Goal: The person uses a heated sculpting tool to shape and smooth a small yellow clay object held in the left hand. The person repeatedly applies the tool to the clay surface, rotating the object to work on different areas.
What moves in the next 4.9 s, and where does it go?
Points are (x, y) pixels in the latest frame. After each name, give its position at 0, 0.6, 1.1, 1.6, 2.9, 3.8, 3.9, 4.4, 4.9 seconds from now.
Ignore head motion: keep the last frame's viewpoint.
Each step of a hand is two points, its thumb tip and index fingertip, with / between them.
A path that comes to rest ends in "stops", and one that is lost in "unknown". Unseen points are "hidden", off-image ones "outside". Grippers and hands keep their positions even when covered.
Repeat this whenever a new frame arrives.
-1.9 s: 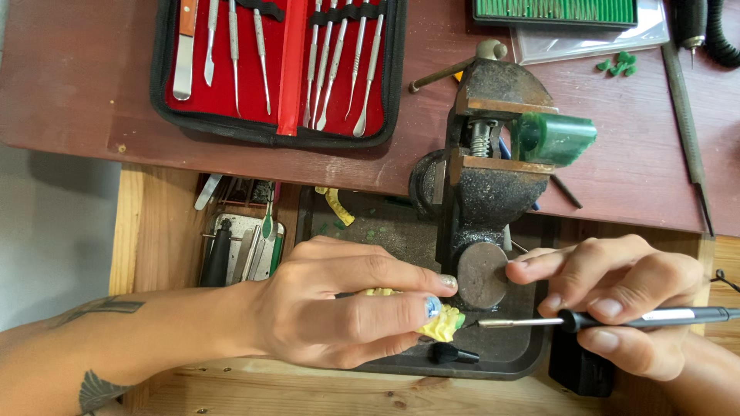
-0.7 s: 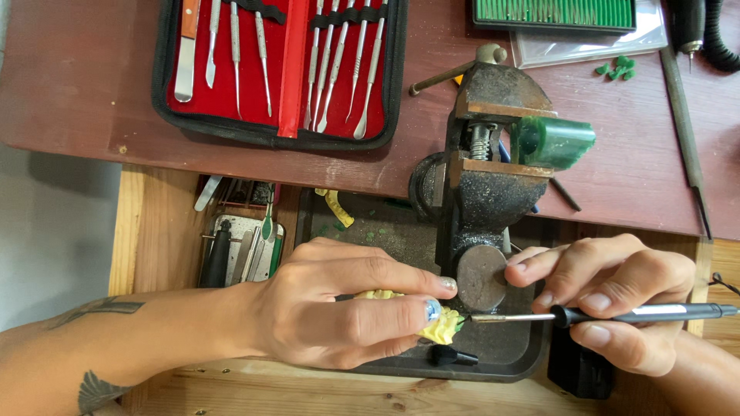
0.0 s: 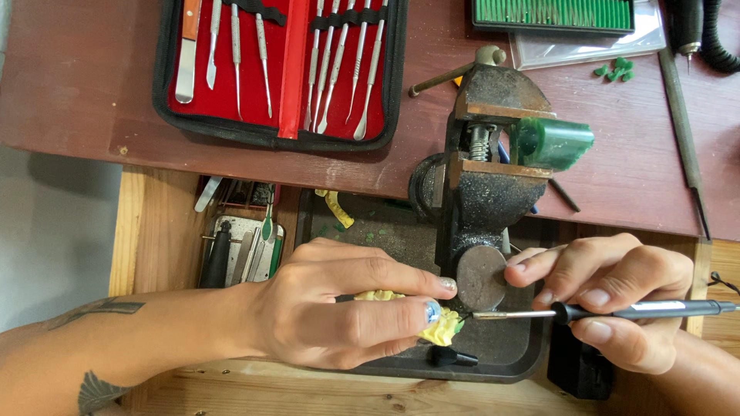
yellow dental model with green wax spot: (417, 318) (418, 318) (418, 317) (418, 318) (417, 317) (417, 318) (417, 318) (416, 316) (425, 283)
black corded heated sculpting pen: (601, 312) (602, 311) (604, 313) (601, 317) (602, 310) (602, 312) (603, 312) (607, 307) (676, 209)
left hand: (418, 335)/(422, 317) (420, 334)/(425, 316) (419, 332)/(424, 314) (418, 335)/(422, 317) (421, 333)/(423, 315) (421, 333)/(423, 315) (420, 334)/(422, 317) (417, 333)/(424, 317) (422, 308)/(437, 272)
right hand: (586, 327)/(594, 304) (586, 324)/(595, 302) (590, 327)/(596, 305) (583, 331)/(592, 310) (586, 325)/(595, 303) (587, 328)/(593, 305) (585, 328)/(591, 305) (595, 322)/(599, 298) (661, 214)/(666, 202)

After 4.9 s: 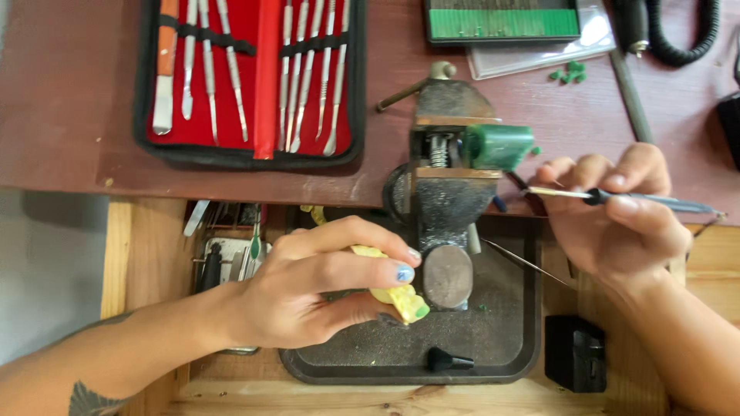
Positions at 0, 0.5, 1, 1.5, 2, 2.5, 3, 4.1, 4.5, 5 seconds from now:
yellow dental model with green wax spot: (390, 287) (400, 283) (401, 285) (399, 290) (399, 293) (397, 295) (397, 297) (391, 307) stops
black corded heated sculpting pen: (624, 200) (623, 183) (616, 182) (615, 181) (615, 182) (615, 181) (616, 180) (567, 340) (563, 335) (561, 333)
left hand: (390, 310)/(398, 275) (396, 304)/(414, 274) (391, 303)/(405, 253) (385, 306)/(402, 257) (386, 303)/(400, 246) (383, 300)/(400, 252) (383, 303)/(402, 260) (385, 306)/(388, 281) stops
right hand: (613, 206)/(613, 194) (613, 194)/(621, 173) (606, 193)/(616, 172) (605, 194)/(616, 174) (604, 195)/(615, 172) (603, 193)/(613, 171) (604, 193)/(615, 170) (561, 353)/(561, 334) (554, 349)/(555, 327) (553, 348)/(556, 324)

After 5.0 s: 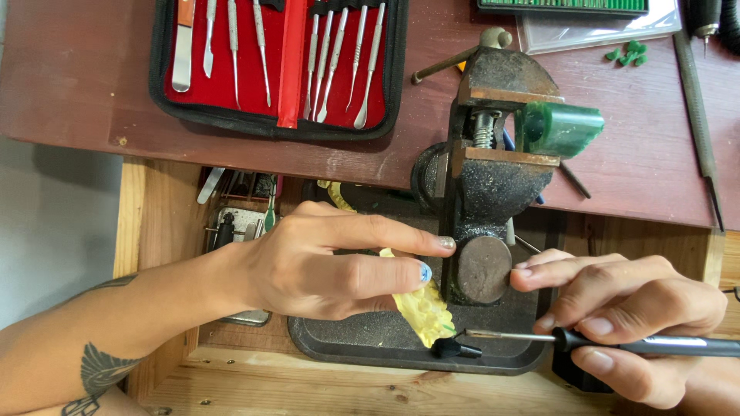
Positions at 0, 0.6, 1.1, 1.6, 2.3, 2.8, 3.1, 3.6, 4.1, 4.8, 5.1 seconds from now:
right hand: (588, 357)/(598, 333) (590, 352)/(597, 330) (586, 347)/(596, 324) (595, 349)/(598, 326) (585, 351)/(591, 328) (589, 349)/(596, 324) (595, 346)/(599, 325) (595, 350)/(592, 325) (589, 350)/(592, 326) (594, 347)/(607, 321) (596, 345)/(606, 321)

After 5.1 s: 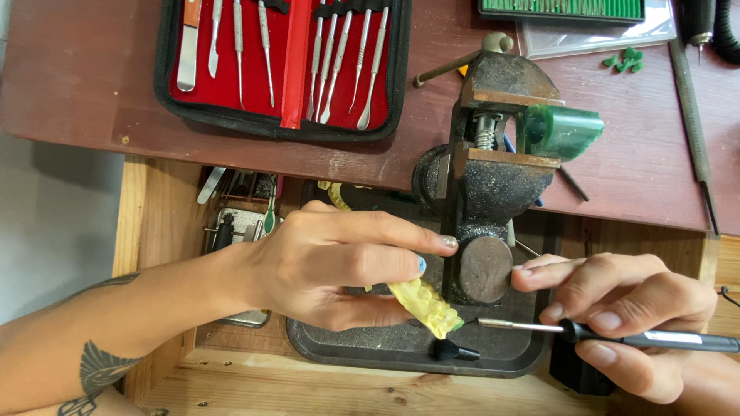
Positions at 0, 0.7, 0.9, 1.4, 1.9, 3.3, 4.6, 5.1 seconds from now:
black corded heated sculpting pen: (608, 334) (607, 333) (607, 331) (608, 331) (609, 325) (605, 326) (657, 308) (692, 192)
left hand: (411, 313)/(411, 274) (411, 313)/(410, 274) (411, 313)/(410, 274) (411, 313)/(410, 274) (412, 310)/(413, 274) (413, 309)/(412, 270) (415, 310)/(423, 264) (406, 305)/(422, 257)
right hand: (595, 348)/(605, 324) (592, 346)/(602, 323) (591, 345)/(604, 322) (591, 344)/(604, 320) (594, 336)/(603, 317) (589, 343)/(596, 320) (649, 324)/(646, 302) (678, 195)/(679, 183)

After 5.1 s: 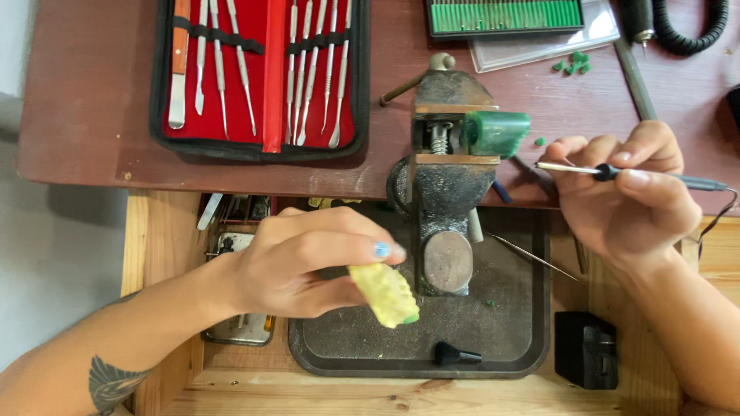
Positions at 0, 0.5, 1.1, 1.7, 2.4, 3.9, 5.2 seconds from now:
yellow dental model with green wax spot: (383, 289) (362, 257) (378, 263) (385, 276) (367, 260) (406, 274) (404, 286)
black corded heated sculpting pen: (634, 177) (620, 169) (617, 171) (618, 170) (618, 170) (592, 285) (569, 303)
left hand: (371, 298)/(379, 252) (353, 289)/(357, 233) (347, 329)/(367, 302) (385, 315)/(387, 318) (370, 327)/(381, 215) (429, 342)/(402, 256) (418, 309)/(410, 261)
right hand: (623, 181)/(620, 170) (606, 175)/(613, 158) (609, 178)/(613, 160) (608, 180)/(614, 162) (609, 178)/(614, 161) (583, 298)/(585, 278) (567, 313)/(567, 294)

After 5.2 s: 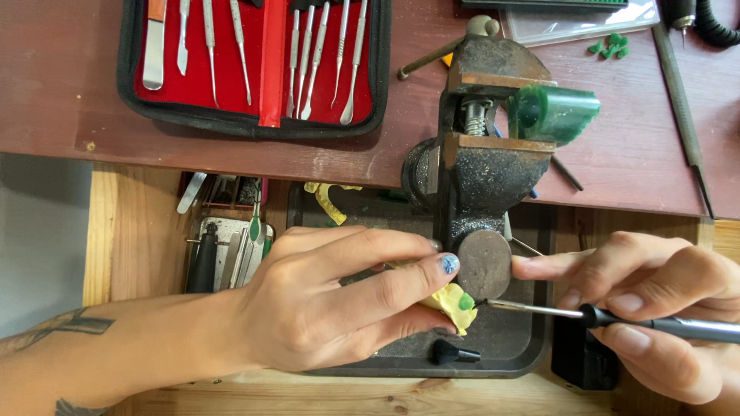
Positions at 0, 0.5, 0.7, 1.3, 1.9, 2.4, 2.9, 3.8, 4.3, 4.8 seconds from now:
black corded heated sculpting pen: (628, 321) (620, 322) (620, 322) (619, 322) (618, 317) (621, 317) (620, 320) (624, 322) (619, 321) (675, 283)
left hand: (452, 325)/(446, 267) (456, 325)/(438, 271) (456, 327)/(438, 273) (454, 329)/(438, 273) (452, 324)/(439, 273) (454, 324)/(439, 275) (448, 326)/(438, 278) (450, 328)/(436, 280) (450, 328)/(435, 279) (451, 325)/(438, 273)
right hand: (622, 332)/(630, 311) (613, 332)/(619, 311) (614, 332)/(618, 311) (611, 331)/(617, 311) (609, 328)/(619, 309) (615, 327)/(622, 307) (614, 332)/(617, 311) (616, 331)/(615, 312) (611, 333)/(614, 312) (665, 294)/(675, 276)

